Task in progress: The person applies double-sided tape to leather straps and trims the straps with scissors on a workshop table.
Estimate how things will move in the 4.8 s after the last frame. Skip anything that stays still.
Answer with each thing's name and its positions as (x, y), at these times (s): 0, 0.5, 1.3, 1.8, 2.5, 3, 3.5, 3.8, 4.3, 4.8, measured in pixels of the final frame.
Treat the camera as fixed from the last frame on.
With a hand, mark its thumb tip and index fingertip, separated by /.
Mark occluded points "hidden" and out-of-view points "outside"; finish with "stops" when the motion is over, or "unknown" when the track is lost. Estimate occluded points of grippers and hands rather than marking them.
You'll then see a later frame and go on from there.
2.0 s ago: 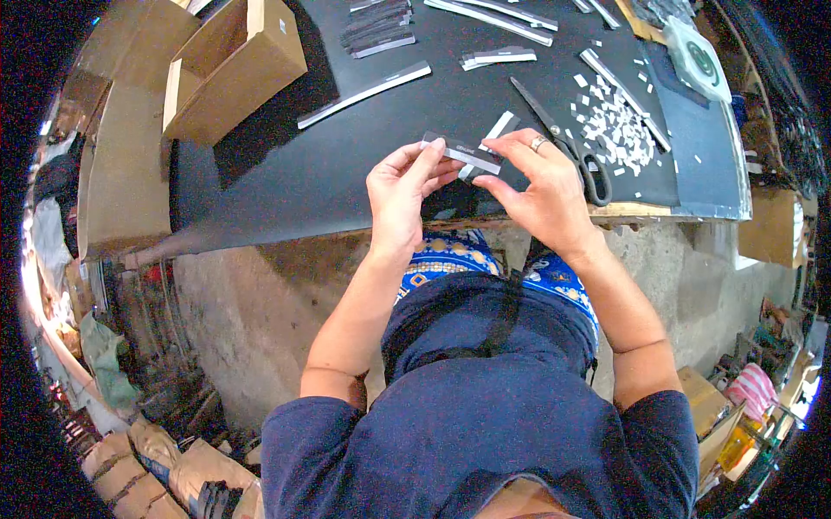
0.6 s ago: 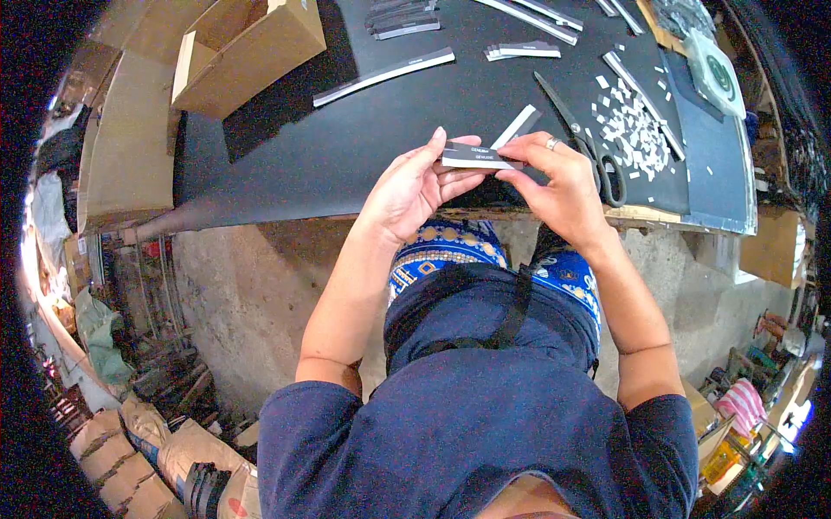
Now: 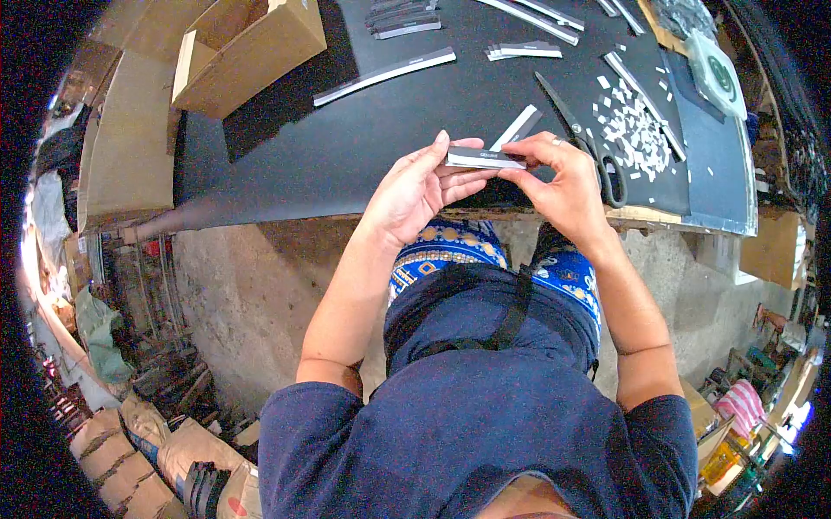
short black strap with white tape: (487, 158) (492, 156) (593, 130) (610, 158) (609, 152) (554, 142) stops
short black strap with white tape: (486, 157) (488, 150) (496, 56) (525, 52) stops
short black strap with white tape: (515, 131) (515, 131) (515, 131) (515, 131) (512, 144) (483, 117) (456, 142) (449, 146) stops
left hand: (438, 131)/(478, 144) (445, 137)/(477, 140) (484, 58)/(481, 48) (535, 83)/(528, 65) (530, 130)/(529, 109) (461, 103)/(457, 95) (436, 143)/(432, 130) (438, 157)/(423, 110) (434, 164)/(380, 111) (444, 171)/(387, 115)
right hand: (509, 169)/(510, 153) (511, 167)/(513, 152) (581, 159)/(591, 144) (594, 179)/(603, 170) (599, 172)/(609, 167) (543, 151)/(562, 113) (487, 157)/(472, 125) stops

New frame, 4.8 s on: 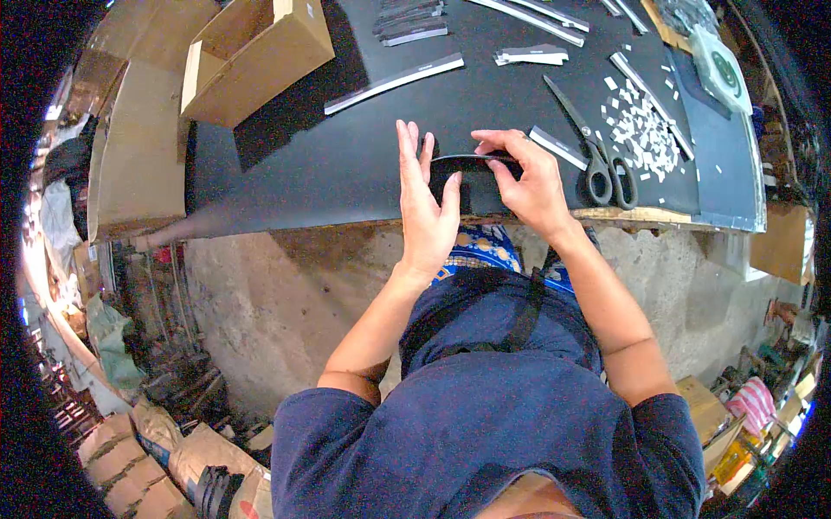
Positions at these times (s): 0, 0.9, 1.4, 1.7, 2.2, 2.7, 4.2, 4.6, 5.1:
short black strap with white tape: (558, 148) (558, 148) (558, 148) (558, 148) (556, 146) (512, 158) (460, 138) stops
short black strap with white tape: (466, 158) (466, 159) (474, 160) (484, 151) (471, 128) (472, 134) (459, 137) stops
left hand: (457, 178)/(399, 123) (432, 164)/(434, 156) (448, 164)/(451, 154) (446, 159)/(449, 148) (434, 139)/(434, 130) (439, 142)/(439, 134) stops
right hand: (495, 164)/(479, 134) (501, 152)/(489, 127) (499, 160)/(491, 139) (527, 142)/(527, 119) (566, 159)/(578, 150) (532, 156)/(532, 149) (484, 141)/(483, 134) stops

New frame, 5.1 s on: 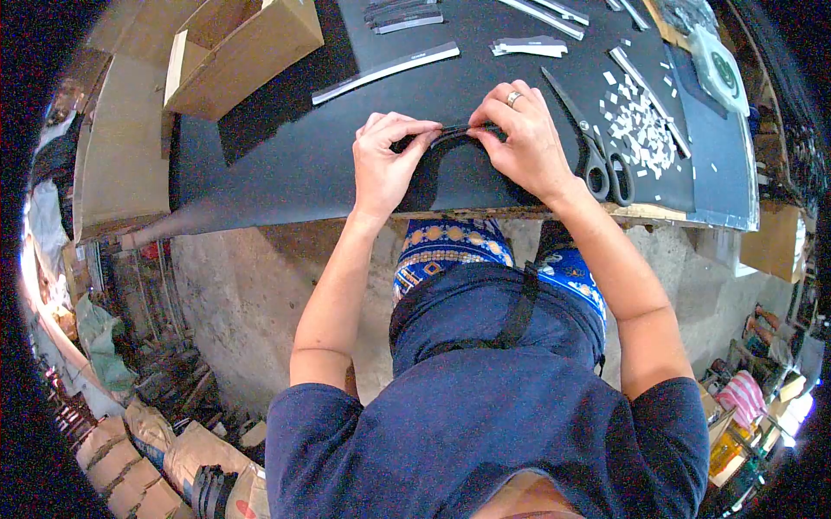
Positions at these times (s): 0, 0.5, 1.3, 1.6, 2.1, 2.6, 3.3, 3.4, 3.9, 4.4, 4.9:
black-handled scissors: (592, 140) (592, 140) (592, 140) (592, 140) (592, 140) (592, 140) (592, 140) (592, 140) (601, 144) (631, 176) (630, 208)
short black strap with white tape: (457, 130) (456, 130) (455, 130) (455, 130) (454, 131) (461, 132) (527, 145) (531, 147) (530, 142) (561, 133) (586, 148)
short black strap with white tape: (453, 128) (452, 129) (452, 129) (452, 129) (453, 130) (461, 132) (524, 144) (528, 146) (527, 141) (557, 133) (581, 147)
left hand: (431, 135)/(434, 125) (431, 136)/(434, 125) (432, 135)/(433, 126) (431, 136)/(434, 125) (432, 137)/(434, 125) (452, 137)/(452, 128) (512, 149)/(511, 141) (516, 151)/(514, 141) (514, 140)/(514, 137) (545, 128)/(545, 127) (573, 141)/(571, 141)
right hand: (478, 130)/(481, 125) (474, 136)/(472, 117) (473, 132)/(471, 124) (473, 132)/(471, 124) (471, 133)/(472, 126) (476, 131)/(475, 126) (533, 142)/(529, 136) (538, 145)/(534, 141) (603, 179)/(625, 145) (630, 200)/(628, 170) (620, 240)/(615, 213)

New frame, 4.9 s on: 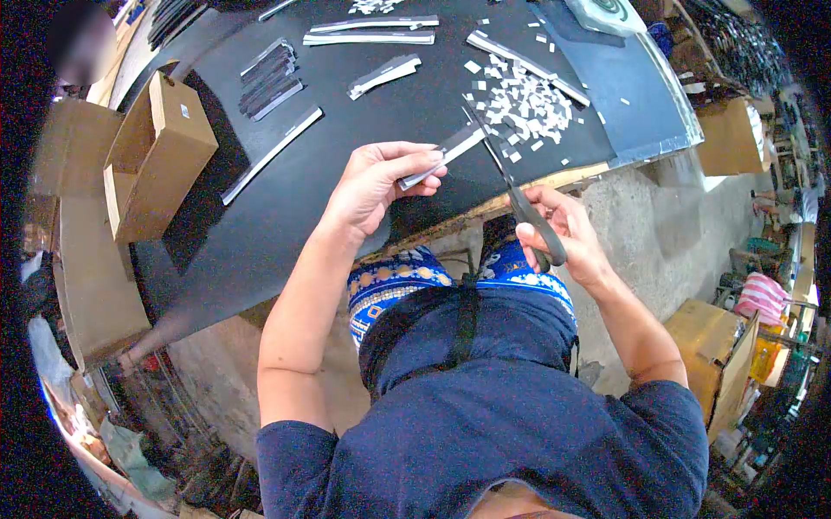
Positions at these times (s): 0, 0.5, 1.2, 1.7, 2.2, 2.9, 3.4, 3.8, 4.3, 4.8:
black-handled scissors: (514, 192) (507, 184) (518, 184) (522, 142) (538, 123) (532, 187) (522, 197) (521, 195) (526, 189) (533, 180)
short black strap with white tape: (445, 154) (445, 160) (457, 154) (483, 188) (477, 149) (449, 173) (453, 189) (453, 187) (456, 179) (462, 161)
short black strap with white tape: (445, 154) (445, 160) (457, 154) (483, 188) (477, 149) (449, 173) (453, 189) (453, 187) (456, 179) (462, 161)
left hand: (431, 154)/(436, 152) (435, 157)/(443, 157) (449, 149)/(454, 150) (485, 179)/(481, 176) (464, 149)/(472, 146) (459, 145)/(462, 151) (479, 163)/(476, 169) (482, 162)/(479, 168) (484, 153)/(482, 159) (492, 136)/(489, 145)
right hand: (512, 229)/(510, 201) (501, 223)/(504, 193) (513, 220)/(512, 192) (512, 176)/(515, 142) (508, 163)/(520, 129) (521, 221)/(524, 190) (513, 242)/(515, 214) (515, 237)/(518, 211) (519, 229)/(523, 204) (519, 212)/(527, 198)

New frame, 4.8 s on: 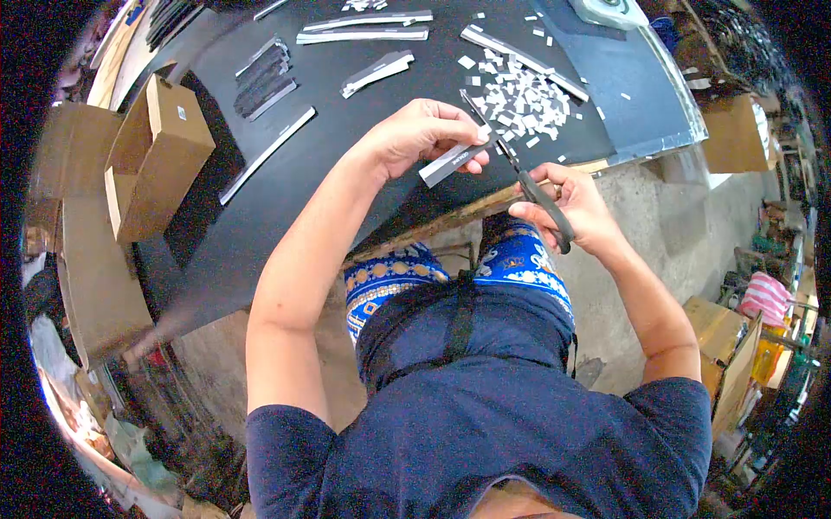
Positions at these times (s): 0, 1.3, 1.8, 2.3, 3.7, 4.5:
black-handled scissors: (523, 179) (607, 106) stops
short black strap with white tape: (453, 160) (299, 198) (307, 195) (315, 192) (357, 163) (384, 171)
short black strap with white tape: (453, 160) (357, 166) (361, 166) (365, 166) (332, 124) (374, 61)
left hand: (483, 133)/(481, 142) (333, 162)/(335, 167) (336, 163)/(340, 167) unknown
right hand: (511, 211)/(520, 196) (387, 180)/(382, 151) (392, 172)/(386, 152) (389, 177)/(388, 153) (425, 153)/(423, 148) (445, 160)/(441, 153)

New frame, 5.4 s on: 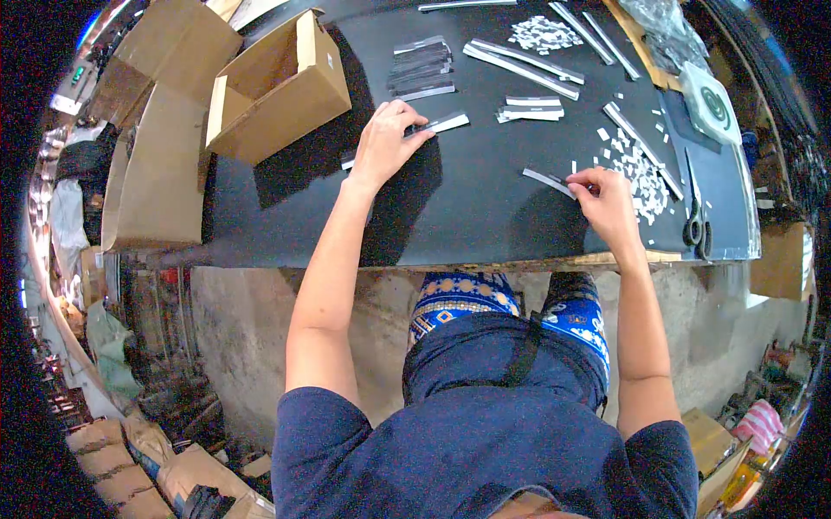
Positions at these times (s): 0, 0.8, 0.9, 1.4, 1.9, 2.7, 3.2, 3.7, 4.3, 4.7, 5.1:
short black strap with white tape: (552, 183) (557, 187) (557, 187) (560, 178) (560, 174) (560, 174) (548, 164) (538, 164) stops
long black strap with white tape: (406, 138) (407, 133) (407, 133) (445, 173) (452, 182) stops
left hand: (429, 134)/(422, 123) (424, 129)/(416, 119) (423, 127)/(415, 117) (471, 176)/(470, 161) (471, 180)/(470, 169) (465, 179)/(469, 167) stops
right hand: (575, 185)/(572, 179) (577, 191)/(575, 184) (577, 191)/(575, 184) (579, 181)/(576, 176) (564, 170)/(565, 149) (510, 173)/(502, 153) (558, 177)/(566, 166) (556, 168)/(559, 156) (522, 187)/(512, 169) stops

